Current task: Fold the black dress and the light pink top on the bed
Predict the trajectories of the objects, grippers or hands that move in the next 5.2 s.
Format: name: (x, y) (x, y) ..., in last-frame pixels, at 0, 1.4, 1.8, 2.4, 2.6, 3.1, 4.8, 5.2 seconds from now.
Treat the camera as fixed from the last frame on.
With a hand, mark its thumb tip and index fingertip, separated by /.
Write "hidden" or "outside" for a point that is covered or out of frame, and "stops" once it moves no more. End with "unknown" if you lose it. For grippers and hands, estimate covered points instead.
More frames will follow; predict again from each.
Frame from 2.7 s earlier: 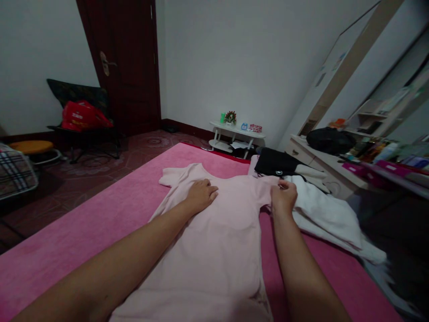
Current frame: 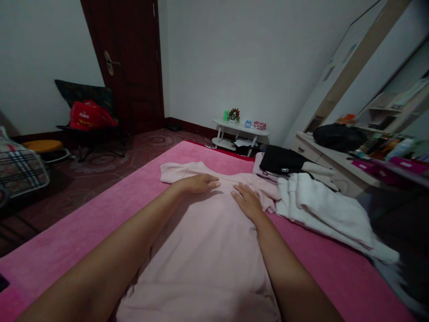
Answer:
light pink short-sleeved top: (211, 227) (211, 227) (211, 227) (211, 227) (211, 227) (211, 227) (215, 204) (215, 201)
right hand: (233, 192)/(234, 186) (240, 200)/(244, 191) (237, 204)/(237, 197) (220, 221)/(218, 205) (221, 235)/(216, 216) (275, 273)/(252, 258) (261, 214)/(261, 201) (217, 216)/(216, 200)

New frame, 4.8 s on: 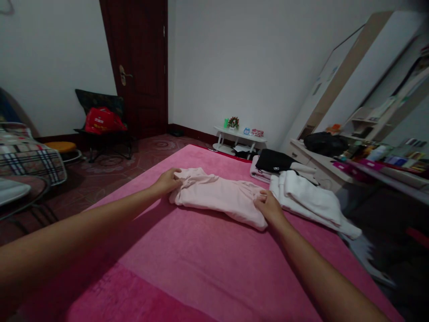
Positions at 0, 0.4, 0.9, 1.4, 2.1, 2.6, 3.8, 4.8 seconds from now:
light pink short-sleeved top: (218, 196) (218, 193) (218, 197) (218, 199) (217, 201) (220, 199) (220, 205) (220, 204)
left hand: (185, 181)/(185, 173) (221, 195)/(225, 193) (198, 182)/(198, 178) (195, 178)/(192, 172) (195, 179)/(194, 178) unknown
right hand: (255, 196)/(255, 187) (222, 197)/(220, 187) (240, 197)/(243, 193) (226, 188)/(223, 191) (223, 188)/(221, 182) (206, 200)/(198, 193) (254, 197)/(256, 196) (237, 192)/(232, 188)

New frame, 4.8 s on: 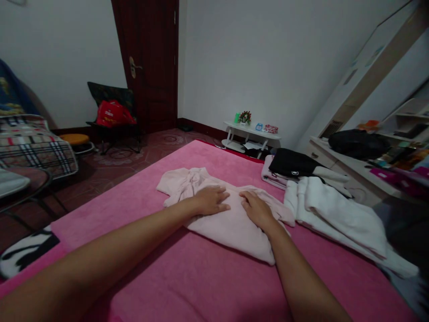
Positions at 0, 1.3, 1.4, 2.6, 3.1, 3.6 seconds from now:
light pink short-sleeved top: (225, 212) (223, 210) (223, 209) (251, 220) (251, 224) (250, 225)
left hand: (230, 208)/(230, 195) (191, 192)/(187, 177) (192, 190)/(188, 174) (247, 206)/(250, 209) (253, 244)/(263, 234) (251, 270)/(260, 257)
right hand: (244, 201)/(239, 195) (218, 203)/(218, 192) (228, 197)/(234, 187) (272, 200)/(266, 192) (252, 192)/(249, 188) (266, 198)/(270, 197)

